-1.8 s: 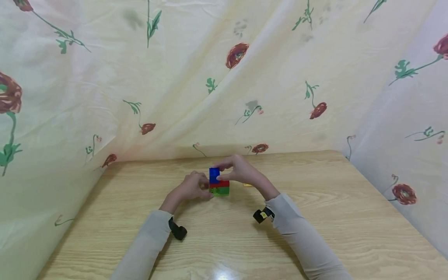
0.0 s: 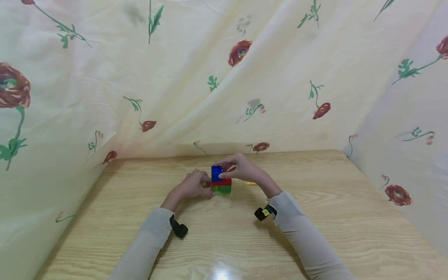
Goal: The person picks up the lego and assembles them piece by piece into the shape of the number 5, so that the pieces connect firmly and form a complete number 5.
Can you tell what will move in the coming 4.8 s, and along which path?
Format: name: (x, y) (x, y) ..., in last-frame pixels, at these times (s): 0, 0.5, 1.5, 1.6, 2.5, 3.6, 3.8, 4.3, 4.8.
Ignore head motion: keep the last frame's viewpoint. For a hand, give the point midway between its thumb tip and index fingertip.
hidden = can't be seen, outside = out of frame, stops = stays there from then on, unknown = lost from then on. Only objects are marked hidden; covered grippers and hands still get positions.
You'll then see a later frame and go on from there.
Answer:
right hand: (224, 171) (224, 172) (224, 174) (224, 174) (224, 174) (238, 164) (248, 165) (260, 180) (259, 183)

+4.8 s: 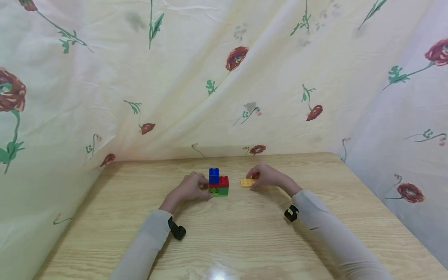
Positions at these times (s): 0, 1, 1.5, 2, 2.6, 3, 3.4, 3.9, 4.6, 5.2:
flat yellow lego plate: (249, 182) (247, 173) (235, 163) (230, 161) (227, 163) (223, 166) stops
right hand: (256, 184) (252, 175) (241, 166) (236, 163) (230, 165) (227, 168) stops

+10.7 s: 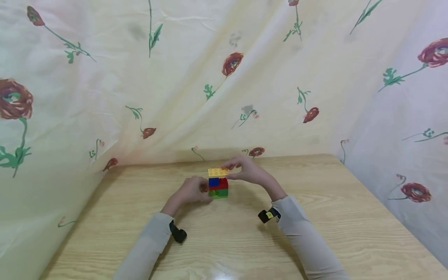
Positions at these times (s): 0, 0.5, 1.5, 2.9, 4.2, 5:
blue lego brick: (214, 182) (214, 178) (220, 174) stops
flat yellow lego plate: (218, 173) (219, 169) (224, 166) (224, 168) (225, 170) (225, 172)
right hand: (230, 173) (231, 170) (238, 166) (237, 168) (236, 171) (237, 172)

